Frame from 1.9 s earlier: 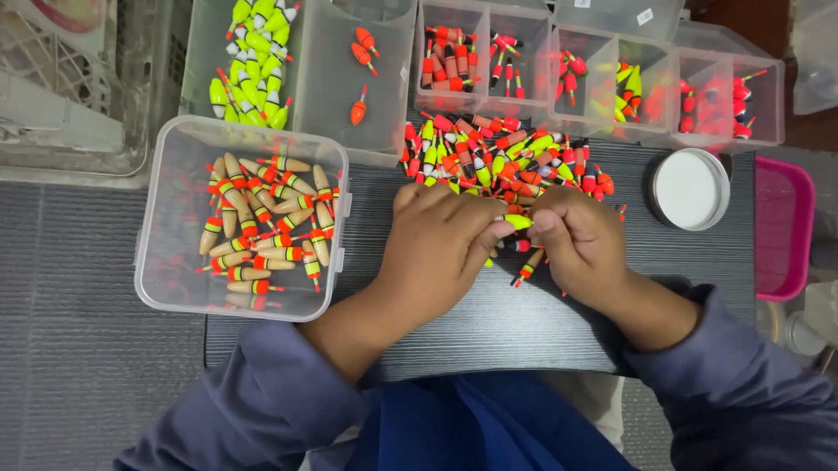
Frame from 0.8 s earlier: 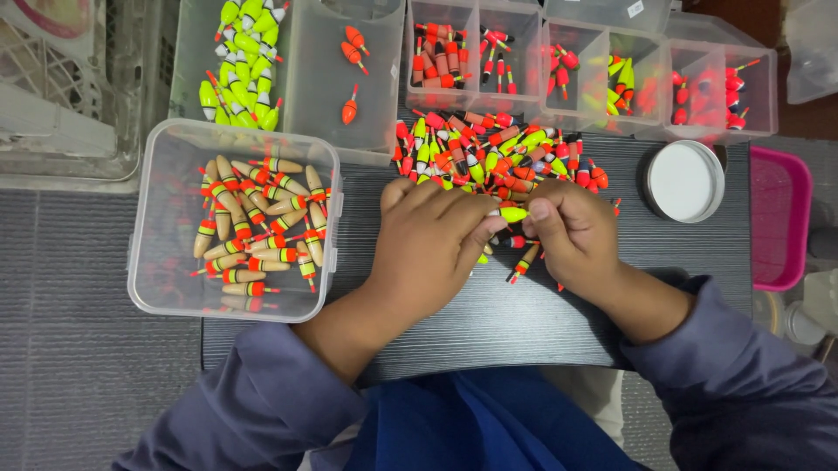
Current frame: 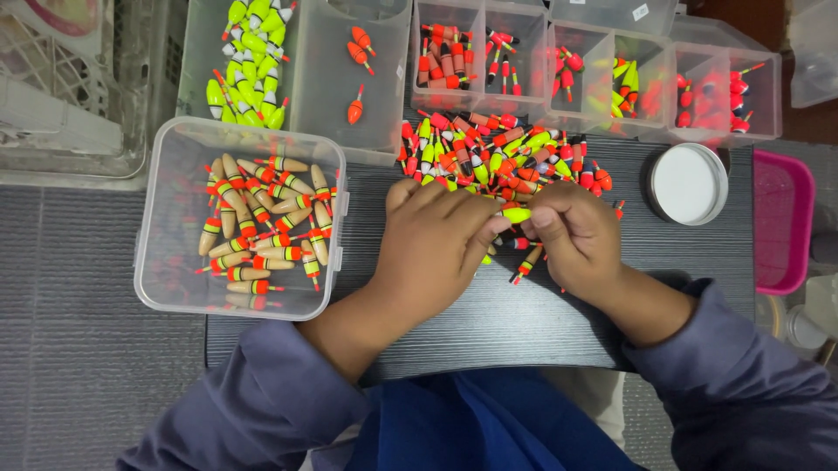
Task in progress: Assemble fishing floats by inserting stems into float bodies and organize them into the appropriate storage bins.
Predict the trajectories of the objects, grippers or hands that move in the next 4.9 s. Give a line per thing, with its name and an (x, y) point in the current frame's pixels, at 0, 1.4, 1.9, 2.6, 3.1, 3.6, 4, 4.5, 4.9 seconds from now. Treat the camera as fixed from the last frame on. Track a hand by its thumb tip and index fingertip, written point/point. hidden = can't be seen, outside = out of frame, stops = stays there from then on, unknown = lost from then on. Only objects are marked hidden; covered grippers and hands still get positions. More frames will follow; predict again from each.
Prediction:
yellow and white fishing float: (516, 215) (537, 163) hidden hidden hidden hidden hidden hidden hidden
yellow and white fishing float: hidden hidden hidden (531, 174) (517, 220) (514, 218) (515, 219) (519, 220) (516, 226)
left hand: (504, 223)/(499, 207) (501, 222)/(485, 163) (523, 278)/(524, 269) (506, 231)/(513, 190) (494, 221)/(493, 211) (494, 217)/(490, 211) (492, 217)/(490, 210) (497, 221)/(490, 219) (500, 223)/(491, 220)
right hand: (539, 205)/(529, 227) (569, 157)/(566, 172) outside (544, 186)/(551, 170) (522, 225)/(527, 207) (518, 223)/(522, 204) (512, 227)/(522, 201) (511, 234)/(525, 204) (522, 230)/(518, 216)

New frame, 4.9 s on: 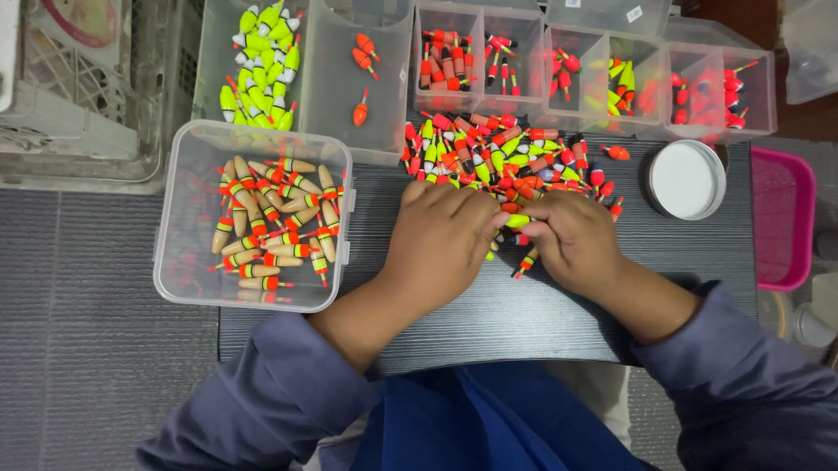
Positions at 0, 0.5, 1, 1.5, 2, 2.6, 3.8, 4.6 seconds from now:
yellow and white fishing float: (517, 221) (520, 221) (517, 219) (520, 221) (514, 218) (514, 220) (317, 34) hidden
left hand: (501, 217)/(493, 215) (502, 215)/(494, 213) (499, 214)/(492, 212) (502, 215)/(494, 215) (497, 211)/(491, 211) (499, 214)/(490, 214) (477, 210)/(477, 209) (473, 197)/(481, 171)
right hand: (523, 225)/(519, 212) (517, 228)/(515, 211) (520, 228)/(523, 210) (517, 224)/(525, 204) (517, 222)/(523, 203) (523, 225)/(523, 211) (342, 37)/(341, 5) (500, 173)/(506, 155)

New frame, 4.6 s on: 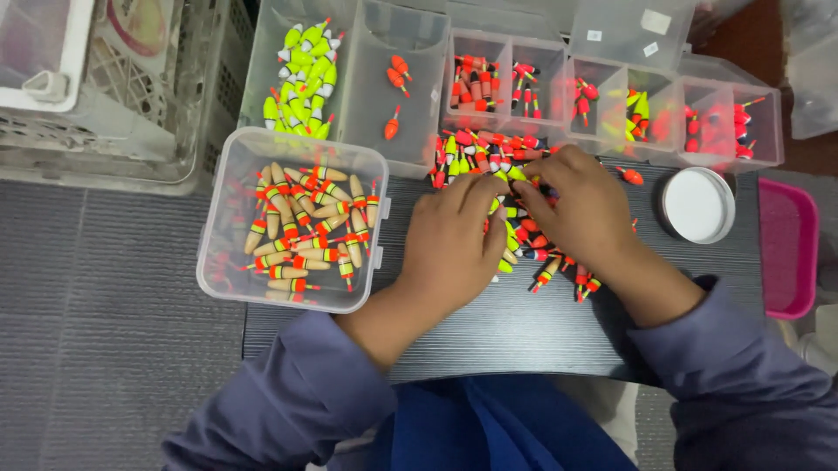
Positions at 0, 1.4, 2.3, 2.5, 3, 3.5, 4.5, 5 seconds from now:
yellow and white fishing float: hidden (523, 204) (523, 204) (525, 206) (522, 205) (522, 205) (524, 207) (406, 56)
left hand: (501, 209)/(510, 185) (513, 209)/(515, 192) (514, 211)/(516, 194) (518, 216)/(520, 196) (512, 216)/(514, 197) (512, 214)/(517, 195) (513, 216)/(509, 204) (526, 238)/(531, 205)
right hand: (521, 190)/(527, 173) (544, 194)/(533, 212) (544, 192)/(532, 215) (544, 191)/(533, 215) (541, 195)/(533, 216) (540, 193)/(532, 216) (541, 197)/(536, 217) (428, 50)/(430, 50)

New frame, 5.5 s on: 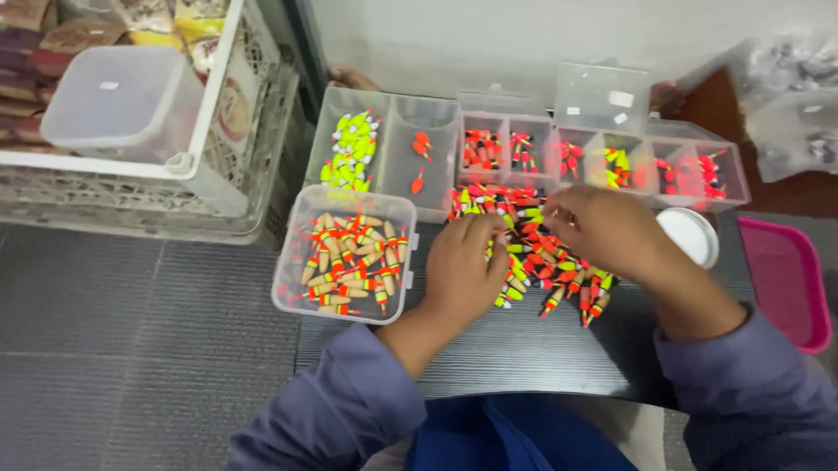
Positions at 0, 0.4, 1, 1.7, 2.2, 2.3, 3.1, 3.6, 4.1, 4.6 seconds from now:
orange oval fishing float: hidden (543, 233) (539, 247) (542, 248) (540, 250) (541, 247) (536, 253) (544, 252) (440, 164) (461, 152)
left hand: (500, 239)/(505, 227) (524, 250)/(535, 233) (522, 253)/(518, 250) (523, 253)/(523, 250) (519, 254)/(522, 252) (519, 254)/(521, 251) (516, 254)/(522, 250) (524, 251)/(528, 248) (469, 207)/(435, 182) (521, 234)/(528, 221)
right hand: (552, 224)/(552, 210) (540, 245)/(538, 228) (533, 253)/(531, 238) (533, 256)/(531, 238) (528, 259)/(530, 243) (527, 259)/(531, 235) (532, 256)/(536, 263) (543, 247)/(543, 271) (544, 230)/(538, 219) (544, 272)/(546, 254)

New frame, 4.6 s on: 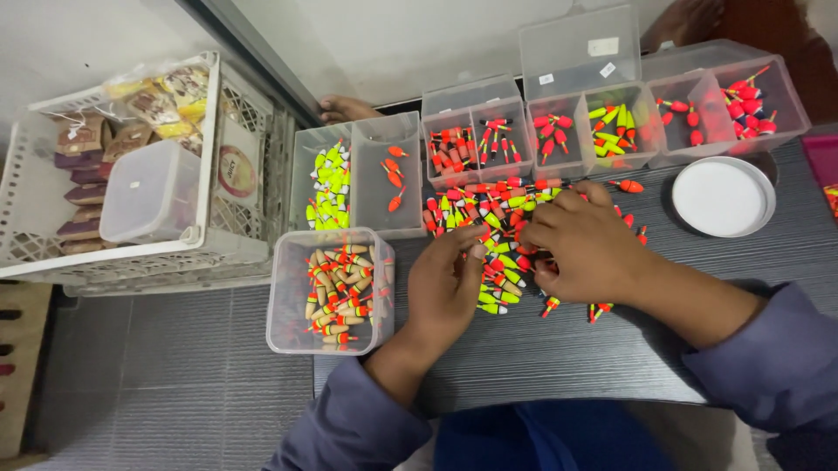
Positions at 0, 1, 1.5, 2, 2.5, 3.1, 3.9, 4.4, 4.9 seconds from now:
left hand: (480, 245)/(486, 229) (498, 256)/(504, 262) (505, 272)/(498, 254) (515, 279)/(506, 255) (508, 269)/(508, 253) (506, 269)/(506, 262) (512, 275)/(509, 260) stops
right hand: (539, 269)/(537, 250) (515, 257)/(511, 248) (520, 253)/(517, 261) (518, 262)/(515, 262) (516, 264)/(514, 260) (517, 265)/(516, 263) (517, 261)/(520, 263) (514, 265)/(521, 266) (514, 261)/(514, 260)

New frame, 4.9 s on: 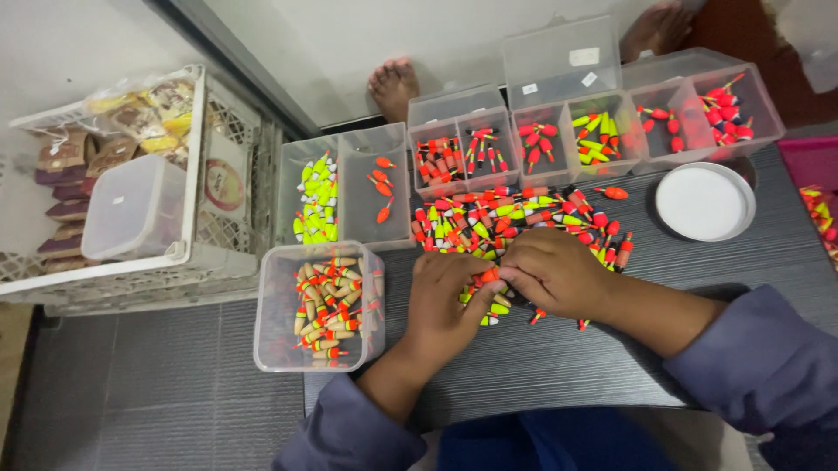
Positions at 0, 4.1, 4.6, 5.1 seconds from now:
right hand: (501, 270)/(501, 269) (679, 50)/(652, 52) outside (521, 298)/(507, 275)

